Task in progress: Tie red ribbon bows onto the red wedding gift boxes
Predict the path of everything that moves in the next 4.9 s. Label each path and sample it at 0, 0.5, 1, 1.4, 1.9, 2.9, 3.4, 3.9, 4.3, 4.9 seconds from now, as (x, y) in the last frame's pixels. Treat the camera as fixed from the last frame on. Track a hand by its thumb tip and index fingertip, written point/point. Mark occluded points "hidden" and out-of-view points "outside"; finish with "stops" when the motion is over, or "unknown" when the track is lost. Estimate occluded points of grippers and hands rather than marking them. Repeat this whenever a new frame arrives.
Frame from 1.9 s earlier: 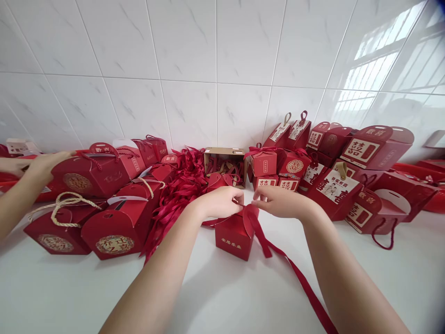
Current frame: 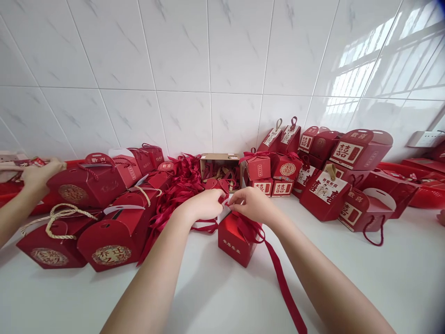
small red petal-top gift box: (238, 239) (243, 241) (234, 231) (247, 249) (226, 281) (226, 281) (226, 281) (226, 281) (226, 281) outside
red satin ribbon: (263, 238) (269, 235) (247, 214) (260, 233) (255, 271) (243, 279) (249, 282) (247, 276) (246, 305) (261, 321)
left hand: (223, 210)/(225, 206) (223, 214)/(230, 217) (220, 212)/(215, 215) (225, 281)/(226, 282) (133, 318)/(134, 321) outside (183, 315)/(190, 286) (158, 283)/(153, 282) (105, 251)/(104, 266) (160, 190)/(177, 179)
right hand: (233, 206)/(229, 209) (231, 210)/(233, 206) (250, 194)/(250, 191) (264, 231)/(264, 253) (269, 291)/(283, 295) (301, 268)/(304, 263) (284, 305)/(273, 316) (315, 278)/(310, 275) (329, 268)/(317, 259) (313, 193)/(286, 193)

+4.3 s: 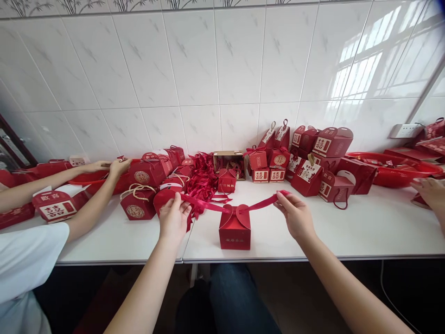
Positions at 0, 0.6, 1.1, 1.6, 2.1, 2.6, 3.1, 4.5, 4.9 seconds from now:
small red petal-top gift box: (235, 229) (233, 232) (236, 238) (232, 235) (233, 233) (233, 233) (233, 233) (239, 233) (245, 245)
red satin ribbon: (243, 210) (245, 191) (246, 192) (247, 199) (249, 210) (245, 207) (239, 218) stops
left hand: (182, 190)/(182, 197) (217, 154)/(216, 154) (220, 155)/(219, 155) (232, 161)/(225, 164) (229, 180)/(226, 172) (220, 178)/(221, 170) (181, 234)/(188, 230) (217, 232)/(215, 232) (238, 214)/(243, 219)
right hand: (279, 193)/(278, 195) (254, 152)/(254, 157) (255, 150)/(253, 155) (242, 157)/(243, 159) (237, 176)/(232, 182) (249, 184)/(238, 182) (296, 218)/(295, 220) (261, 222)/(269, 232) (245, 215)/(251, 225)

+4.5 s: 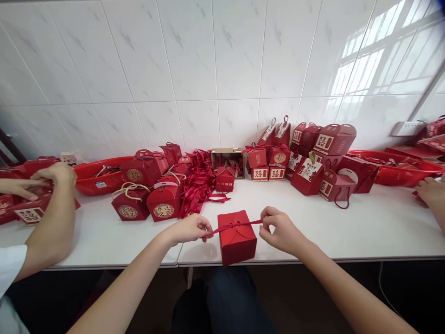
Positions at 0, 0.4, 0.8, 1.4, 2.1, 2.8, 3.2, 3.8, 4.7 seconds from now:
small red petal-top gift box: (237, 238) (244, 256) (239, 245) (239, 251) (235, 246) (236, 246) (237, 241) (261, 189) (257, 176)
red satin ribbon: (236, 225) (238, 222) (239, 220) (237, 226) (240, 225) (235, 228) (236, 217) (261, 179) (258, 167)
small red gift box with bow: (257, 157) (257, 157) (257, 157) (257, 157) (257, 157) (257, 157) (257, 157) (257, 157) (245, 151)
left hand: (214, 234)/(211, 235) (236, 216)/(241, 221) (227, 224)/(241, 217) (236, 232)/(240, 231) (233, 224)/(231, 232) (223, 223)/(214, 229) (222, 218)/(217, 222) (219, 222)/(218, 209) (231, 204)/(232, 193)
right hand: (261, 224)/(269, 235) (243, 218)/(250, 227) (237, 223)/(240, 229) (242, 232)/(248, 233) (252, 222)/(253, 226) (260, 237)/(264, 242) (262, 229)/(266, 230) (256, 194)/(265, 183) (245, 156)/(258, 144)

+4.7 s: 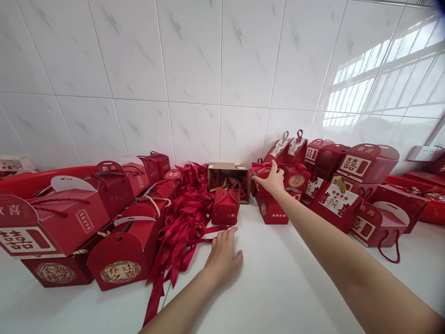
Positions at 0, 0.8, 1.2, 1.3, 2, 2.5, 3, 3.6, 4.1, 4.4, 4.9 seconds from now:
small red gift box with bow: (264, 173) (297, 210) (301, 200) stops
red bow-tied box with gold emblem: (296, 179) (296, 179) (294, 175) (296, 175) (291, 234) (289, 222) stops
tall red box with gold loop: (278, 151) (278, 151) (278, 151) (278, 151) (278, 151) (278, 151) (264, 173) (224, 236) (219, 213) (292, 155) (317, 173)
left hand: (238, 252)/(238, 231) (236, 250)/(237, 230) (236, 249)/(237, 230) (236, 250)/(237, 230) (236, 251)/(238, 232) (236, 252)/(236, 222) (233, 254)/(234, 222) (214, 220)/(223, 216) (200, 211)/(211, 203) (217, 216)/(225, 214) (223, 220)/(221, 212)
right hand: (256, 177)/(272, 162) (293, 212)/(307, 199) (288, 177)/(312, 169) (284, 173)/(309, 165) (293, 234)/(307, 219) (292, 170)/(292, 170) unknown

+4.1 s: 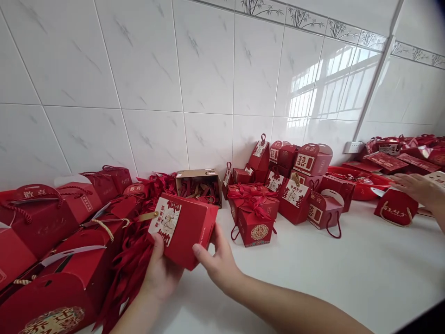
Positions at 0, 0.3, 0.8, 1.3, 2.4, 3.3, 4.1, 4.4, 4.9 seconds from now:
tall red box with gold loop: (182, 229) (244, 164) (276, 174) (265, 178) stops
tall red box with red loop: (259, 159) (259, 159) (259, 159) (259, 159) (261, 157) (207, 243) (286, 167) (295, 182) (296, 203)
left hand: (160, 231)/(177, 219) (181, 233)/(195, 227) (189, 235)/(190, 226) (190, 237)/(191, 227) (185, 237)/(188, 231) (196, 250)/(201, 237) (197, 245)/(215, 241) (202, 255)/(216, 246) (207, 258)/(215, 249)
right hand: (191, 250)/(200, 218) (258, 169)/(262, 155) (274, 163)/(280, 159) (266, 171)/(271, 170) (263, 159)/(267, 157) (238, 259)/(239, 222) (296, 164)/(301, 148) (290, 172)/(294, 164) (289, 187)/(293, 175)

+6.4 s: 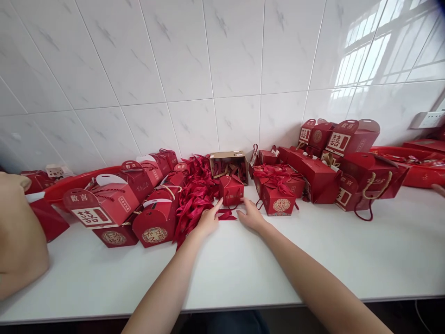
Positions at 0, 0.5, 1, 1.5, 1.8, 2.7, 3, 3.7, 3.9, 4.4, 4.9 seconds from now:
small red box with cord handle: (232, 190) (232, 196) (236, 196) (235, 199) (235, 199) (235, 199) (235, 199) (238, 195) (237, 197) (231, 211) (230, 210)
red satin ribbon: (226, 215) (226, 215) (212, 212) (208, 204) (213, 209) (217, 210) (228, 191) (313, 209) (276, 214) (253, 201) (249, 200)
left hand: (219, 216)/(223, 199) (212, 212)/(210, 208) (212, 218)/(215, 216) (213, 208)/(216, 209) (222, 208)/(227, 207) (232, 208)/(231, 206) (222, 199)/(217, 212) (233, 183)/(230, 177) (234, 191)/(234, 186) (228, 204)/(238, 196) (235, 200)/(234, 195)
right hand: (239, 210)/(238, 199) (249, 199)/(250, 208) (229, 213)/(232, 218) (219, 218)/(216, 218) (225, 207)/(222, 214) (230, 202)/(231, 210) (257, 168)/(254, 174) (307, 138)/(305, 149) (256, 166)/(264, 177) (243, 198)/(250, 205) (241, 196)/(251, 201)

